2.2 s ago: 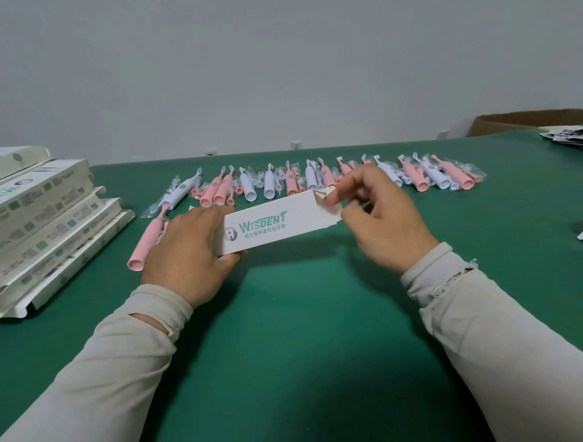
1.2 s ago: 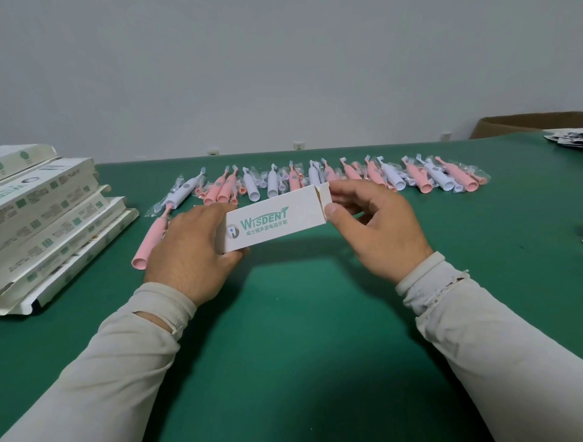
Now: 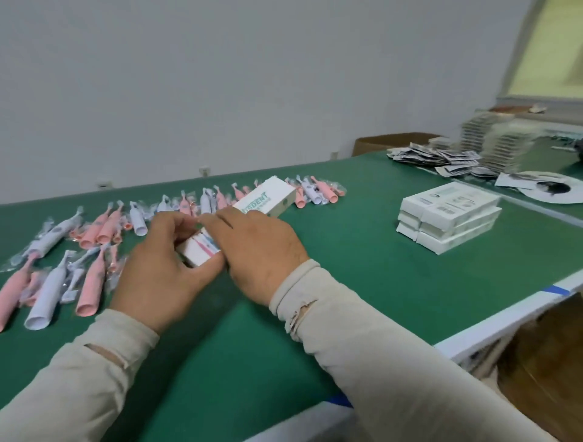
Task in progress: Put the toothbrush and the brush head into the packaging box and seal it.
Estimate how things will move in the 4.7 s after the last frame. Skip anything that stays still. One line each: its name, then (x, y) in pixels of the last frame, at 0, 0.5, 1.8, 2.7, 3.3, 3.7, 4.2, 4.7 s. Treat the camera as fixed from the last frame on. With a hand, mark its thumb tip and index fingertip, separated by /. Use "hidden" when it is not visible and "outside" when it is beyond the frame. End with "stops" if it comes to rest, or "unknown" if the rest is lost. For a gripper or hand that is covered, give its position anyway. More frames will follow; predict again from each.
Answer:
white Wisdent toothbrush box: (241, 217) (424, 175) hidden hidden hidden hidden hidden hidden
white Wisdent toothbrush box: outside outside outside (35, 183) (139, 249) (52, 258) (49, 238) (54, 240)
left hand: (230, 256)/(198, 224) (276, 266)/(275, 254) outside outside (115, 234)/(158, 237) (25, 228)/(85, 226) (67, 235)/(115, 232) (64, 235)/(124, 233)
right hand: (228, 245)/(202, 211) (420, 182)/(419, 166) (134, 279)/(139, 290) (104, 250)/(105, 255) (127, 262)/(110, 265) (127, 244)/(129, 277) (101, 285)/(119, 284) (108, 281)/(118, 284)

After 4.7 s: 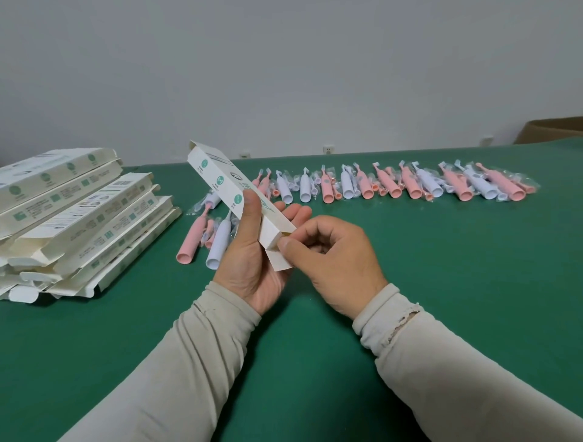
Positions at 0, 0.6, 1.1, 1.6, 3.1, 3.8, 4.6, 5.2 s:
white Wisdent toothbrush box: (239, 196) (232, 213) (244, 208) (242, 208) (293, 217) (296, 188) (288, 224) (287, 223)
pink electric toothbrush: hidden hidden hidden hidden (311, 231) (315, 266) (377, 192) (384, 223)
pink brush head in clear wrapper: hidden hidden hidden hidden (308, 248) (324, 261) (349, 281) (349, 281)
left hand: (252, 192)/(292, 199) (233, 191)/(276, 205) (243, 190)/(294, 201) (245, 189)/(288, 197) (284, 260)/(260, 241) (294, 234)/(268, 221) (262, 245)/(251, 208) (299, 250)/(286, 200)
right hand: (279, 244)/(288, 249) (277, 257)/(272, 241) (284, 244)/(278, 226) (286, 236)/(280, 224) (366, 192)/(366, 210) (322, 264)/(320, 270) (350, 196)/(362, 183) (347, 214)/(355, 218)

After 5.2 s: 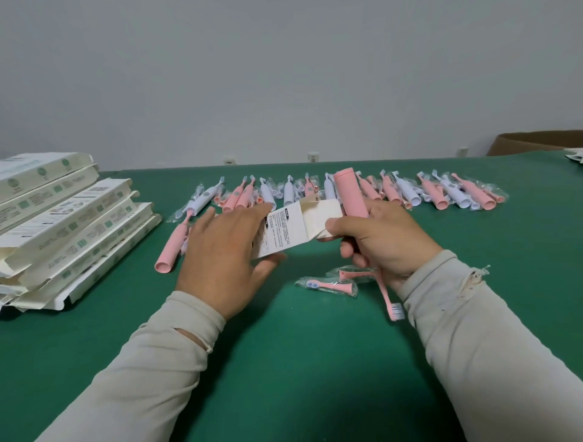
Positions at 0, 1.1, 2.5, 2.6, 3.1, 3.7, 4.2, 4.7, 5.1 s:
white Wisdent toothbrush box: (269, 232) (252, 252) (246, 249) (244, 246) (246, 246) (262, 230) (261, 225) (265, 234) (267, 236)
pink electric toothbrush: (363, 232) (324, 256) (309, 246) (303, 241) (302, 244) (322, 225) (319, 220) hidden hidden
left hand: (280, 259)/(267, 209) (268, 268)/(268, 230) (265, 262)/(261, 225) (262, 258)/(257, 221) (263, 259)/(258, 220) (251, 260)/(234, 227) (240, 250)/(223, 230) (246, 253)/(230, 221) (243, 255)/(230, 224)
right hand: (328, 223)/(335, 227) (324, 264)/(305, 249) (308, 246)/(303, 236) (309, 245)/(305, 225) (306, 231)/(307, 228) (317, 231)/(308, 220) (327, 221)/(319, 220) (326, 230)/(315, 228) (328, 232)/(317, 237)

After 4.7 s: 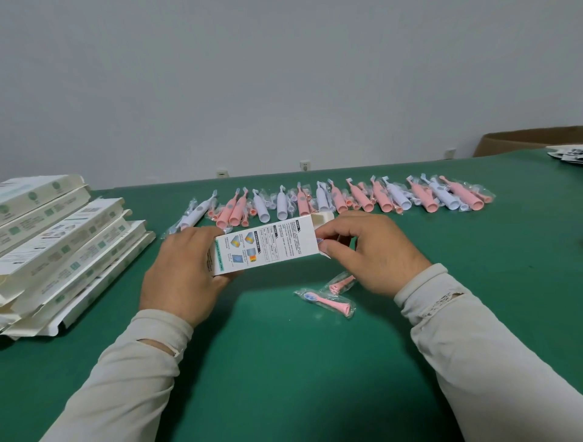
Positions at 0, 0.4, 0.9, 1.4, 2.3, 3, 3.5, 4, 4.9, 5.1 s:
pink brush head in clear wrapper: (326, 303) (326, 303) (326, 303) (326, 303) (326, 303) (326, 303) (349, 220) (333, 219) hidden hidden
pink brush head in clear wrapper: (342, 284) (342, 284) (346, 279) (324, 214) hidden hidden hidden hidden hidden hidden
right hand: (319, 240)/(309, 238) (321, 242)/(311, 247) (352, 277)/(348, 279) (335, 219)/(334, 223) (326, 227)/(321, 227) (324, 262)/(331, 261) (341, 211)/(342, 193) (326, 216)/(336, 216) (341, 240)/(322, 195) (331, 241)/(316, 201)

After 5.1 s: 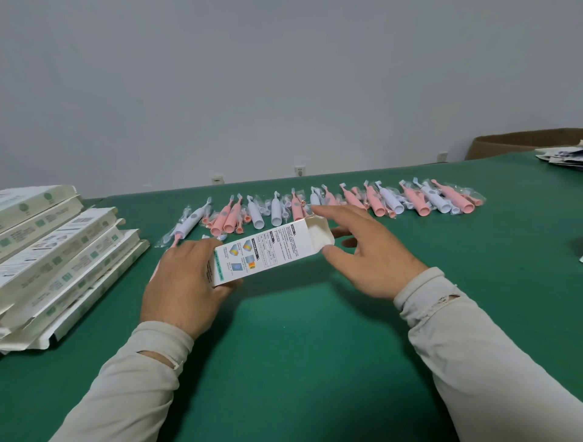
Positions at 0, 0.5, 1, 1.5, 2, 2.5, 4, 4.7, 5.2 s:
white Wisdent toothbrush box: (261, 251) (262, 254) (262, 251) (262, 247) (263, 246) (275, 245) outside hidden hidden
left hand: (239, 277)/(221, 246) (245, 277)/(228, 249) (248, 277)/(233, 255) (247, 275)/(230, 248) (244, 275)/(225, 241) (260, 281)/(237, 230) (387, 314)/(391, 308) (130, 313)/(121, 291) outside
right hand: (324, 247)/(308, 208) (311, 234)/(308, 223) (311, 229)/(305, 209) (318, 225)/(307, 209) (314, 230)/(315, 222) (329, 225)/(329, 222) outside (237, 298)/(235, 306) (244, 292)/(243, 305)

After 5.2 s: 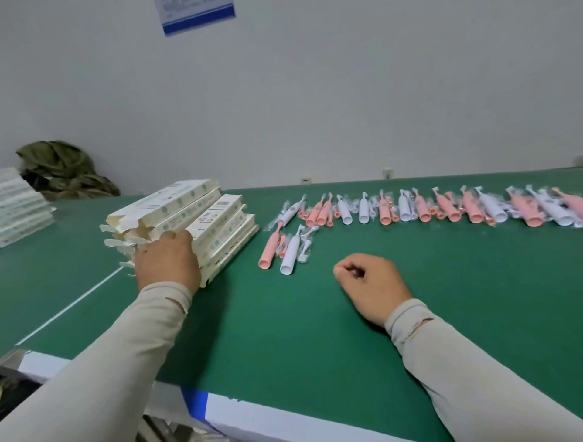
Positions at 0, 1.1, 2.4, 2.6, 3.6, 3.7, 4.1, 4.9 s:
white Wisdent toothbrush box: (210, 221) (332, 234) (294, 231) (296, 231) (318, 230) (319, 230) (245, 177) (349, 237)
white electric toothbrush: (291, 252) (291, 252) (291, 252) (291, 252) (291, 252) (291, 252) (291, 252) (350, 262)
white brush head in clear wrapper: (305, 250) (305, 250) (305, 250) (305, 250) (305, 250) (305, 250) (305, 250) (362, 268)
left hand: (183, 250)/(183, 239) (348, 219)/(367, 231) (306, 213)/(329, 225) (305, 212)/(326, 222) (321, 213)/(347, 224) (323, 215)/(349, 235) (275, 225)/(255, 218) (334, 277)/(320, 261)
right hand: (336, 270)/(336, 279) (353, 240)/(336, 244) (336, 268)/(332, 258) (336, 267)/(330, 254) (339, 255)/(352, 254) (341, 256)/(362, 258) (360, 245)/(366, 258) (413, 217)/(413, 230)

